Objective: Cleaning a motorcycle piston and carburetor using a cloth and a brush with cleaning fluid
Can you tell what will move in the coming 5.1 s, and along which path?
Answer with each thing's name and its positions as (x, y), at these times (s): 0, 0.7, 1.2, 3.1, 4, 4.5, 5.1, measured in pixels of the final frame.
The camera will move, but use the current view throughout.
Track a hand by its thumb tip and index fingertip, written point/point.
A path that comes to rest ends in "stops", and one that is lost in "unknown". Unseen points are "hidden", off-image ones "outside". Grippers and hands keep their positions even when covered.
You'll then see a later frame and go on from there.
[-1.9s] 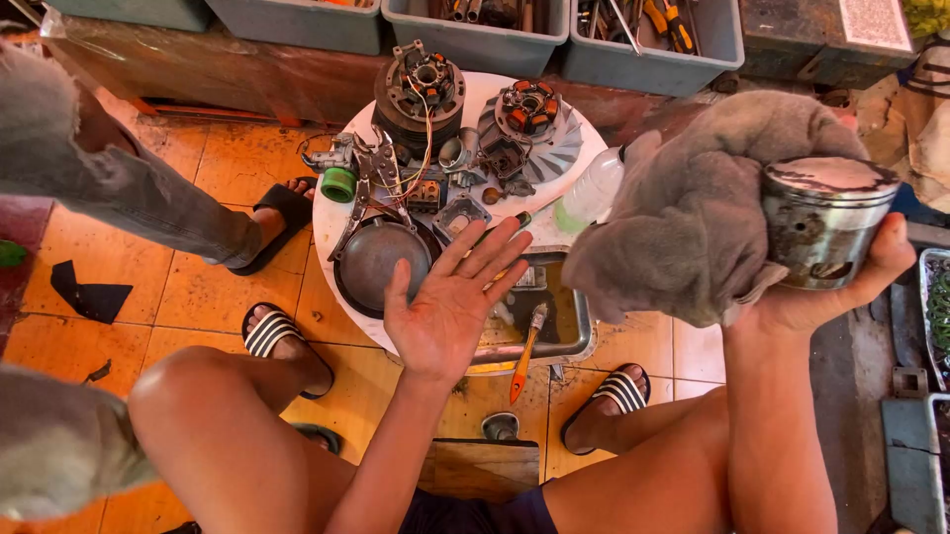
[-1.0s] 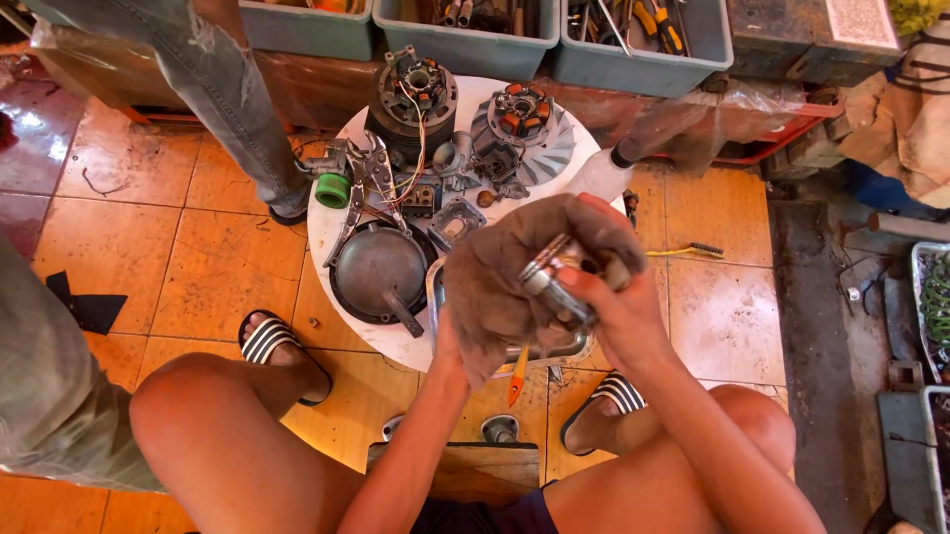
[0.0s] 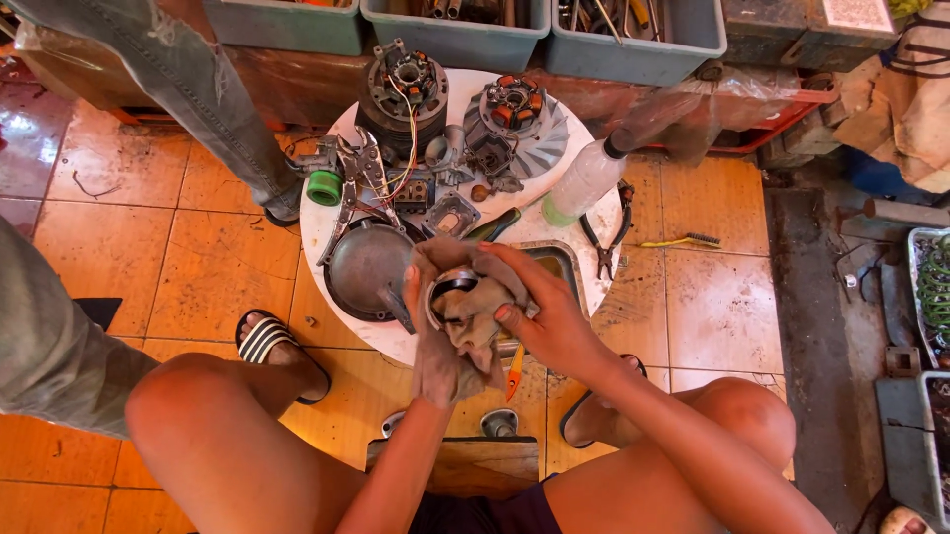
metal piston: (457, 297) (484, 292) (484, 278) (503, 278) (484, 253) (480, 242) (466, 219)
grey-brown cloth rag: (475, 319) (489, 324) (473, 313) (507, 318) (462, 294) (471, 301) (398, 292)
left hand: (434, 259)/(472, 259) (447, 297)/(483, 261) (484, 309)/(490, 297) (510, 285)/(510, 294) (430, 264)/(432, 252) (401, 265)/(404, 255) (382, 225)/(384, 222)
right hand: (490, 312)/(484, 243) (526, 314)/(519, 252) (510, 305)/(540, 239) (562, 267)/(545, 251) (501, 299)/(508, 257) (477, 275)/(496, 211) (432, 227)/(453, 219)

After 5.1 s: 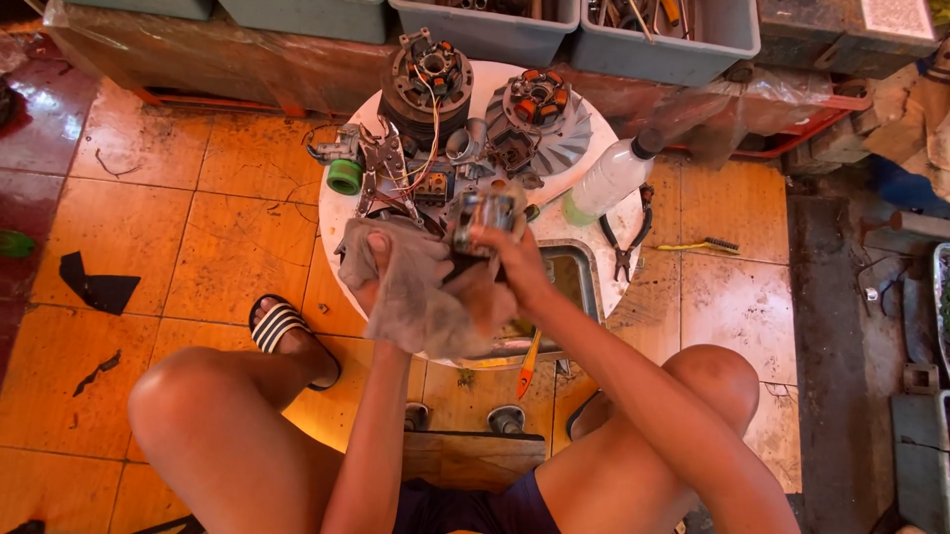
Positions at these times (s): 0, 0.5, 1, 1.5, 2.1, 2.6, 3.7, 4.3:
metal piston: (487, 220) (504, 196) (518, 177) (508, 198) (501, 200) (517, 207) stops
grey-brown cloth rag: (416, 289) (425, 154) (392, 119) (406, 159) (388, 200) (384, 213) stops
left hand: (402, 222)/(403, 218) (369, 69)/(398, 88) (295, 23)/(334, 47) (392, 100)/(399, 114) (442, 208)/(397, 188) (353, 268)/(470, 221) (431, 145)/(450, 138) (465, 178)/(460, 160)
right hand: (454, 226)/(474, 219) (501, 185)/(494, 175) (515, 161)/(529, 167) (495, 212)/(516, 172) (494, 215)/(516, 168) (528, 197)/(486, 217) (526, 174)/(528, 150) (505, 179)/(491, 154)

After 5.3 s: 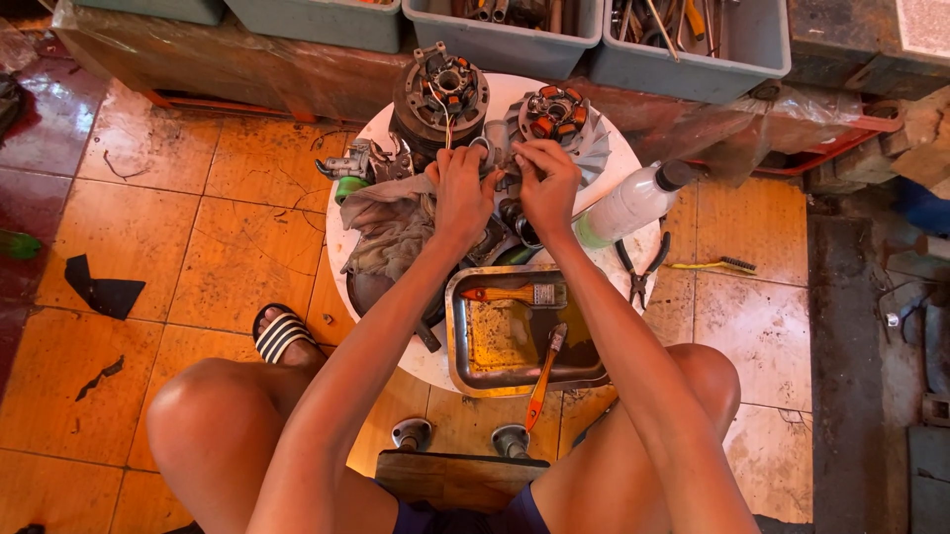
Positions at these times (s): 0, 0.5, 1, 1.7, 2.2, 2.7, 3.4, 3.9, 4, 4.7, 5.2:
grey metal carburetor body: (494, 156) (505, 167) (495, 244) (515, 322) (519, 312) (531, 318) (500, 297) (513, 309) (513, 309) (526, 321) (521, 325)
left hand: (502, 168)/(485, 158) (470, 177)/(481, 157) (505, 252)/(488, 209) (546, 358)/(492, 243) (507, 276)/(527, 308) (514, 292)/(555, 315) (498, 327)/(484, 258) (509, 337)/(507, 260) (511, 339)/(506, 261) (497, 334)/(526, 320) (488, 335)/(513, 287)
right hand: (517, 152)/(510, 145) (550, 172)/(545, 160) (548, 280)/(543, 264) (545, 328)/(531, 353) (573, 303)/(569, 352) (579, 298)/(574, 320) (561, 313)/(551, 320) (561, 332)/(559, 363) (562, 335)/(558, 359) (583, 367)/(559, 369) (575, 373)/(564, 376)

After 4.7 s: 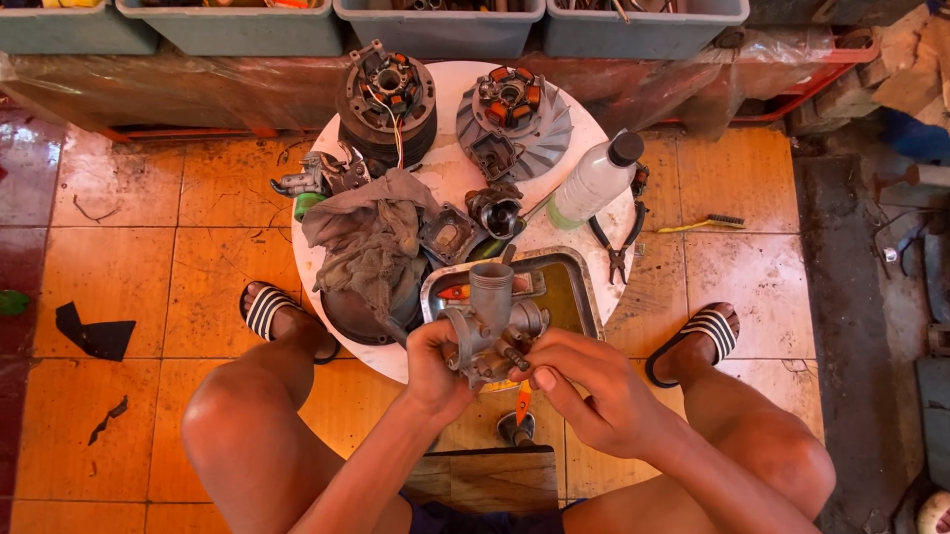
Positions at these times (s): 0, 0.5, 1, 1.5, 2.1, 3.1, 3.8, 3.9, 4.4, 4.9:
grey metal carburetor body: (490, 326) (486, 330) (482, 330) (480, 329) (469, 304) (466, 307) (473, 279) (487, 297) (512, 317) (506, 332)
narrow orange-handled paintbrush: (524, 393) (524, 393) (524, 393) (524, 393) (524, 393) (524, 393) (531, 371) (530, 374) (554, 348) (577, 344)
left hand: (467, 340)/(496, 321) (458, 343)/(480, 289) (466, 347)/(490, 278) (467, 339)/(486, 283) (473, 304)/(478, 282) (471, 321)/(462, 269) (504, 322)/(449, 250) (511, 334)/(466, 252) (506, 357)/(491, 280) (499, 367)/(499, 301)
right hand: (541, 373)/(522, 375) (535, 380)/(529, 381) (535, 371)/(528, 359) (531, 372)/(525, 362) (526, 322)/(518, 313) (525, 333)/(515, 323) (555, 407)/(525, 368) (551, 408)/(522, 375) (538, 352)/(535, 337) (552, 338)/(557, 335)

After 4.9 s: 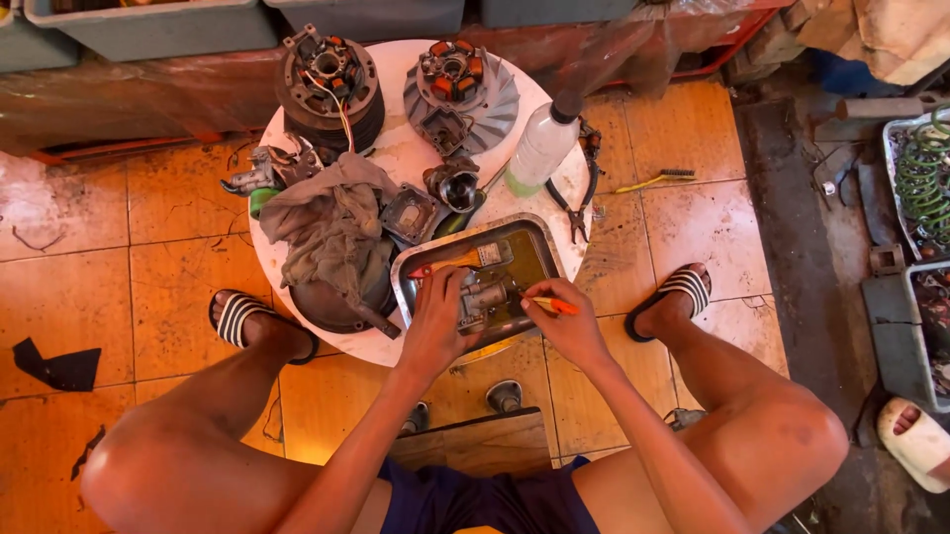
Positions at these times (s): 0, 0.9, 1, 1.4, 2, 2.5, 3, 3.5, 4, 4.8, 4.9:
left hand: (476, 336)/(467, 272) (481, 341)/(473, 286) (481, 339)/(473, 283) (481, 339)/(472, 284) (479, 340)/(471, 283) (472, 367)/(468, 284) (479, 341)/(472, 280) stops
right hand: (522, 301)/(526, 297) (534, 298)/(529, 292) (538, 299)/(529, 296) (523, 303)/(511, 301) (525, 297)/(514, 297) (538, 288)/(529, 286) (521, 301)/(507, 302) (521, 299)/(507, 301) (529, 291)/(518, 293) stops

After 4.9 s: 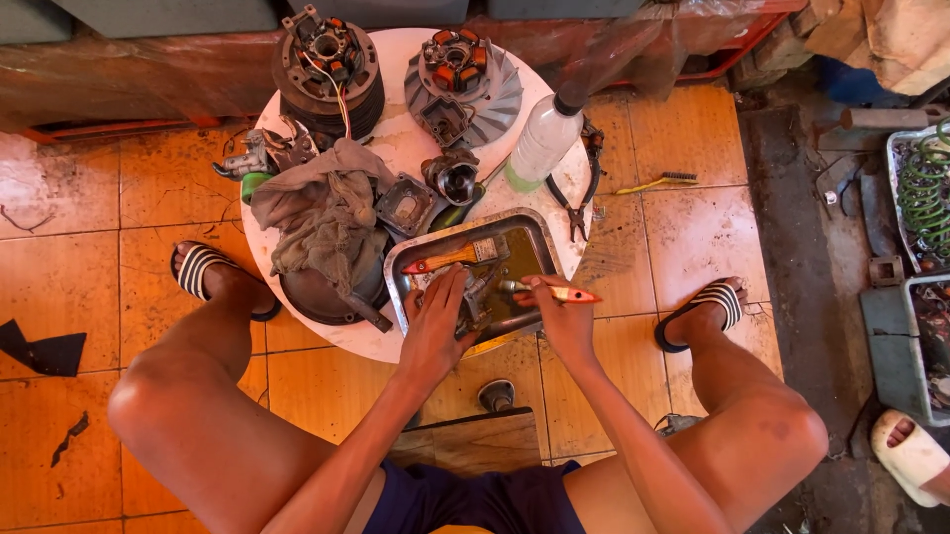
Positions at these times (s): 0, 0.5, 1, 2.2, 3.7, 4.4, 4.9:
right hand: (526, 285)/(511, 284) (539, 280)/(527, 281) (531, 289)/(512, 292) (525, 290)/(507, 301) (524, 266)/(508, 276) (543, 262)/(533, 276) (526, 269)/(507, 284)

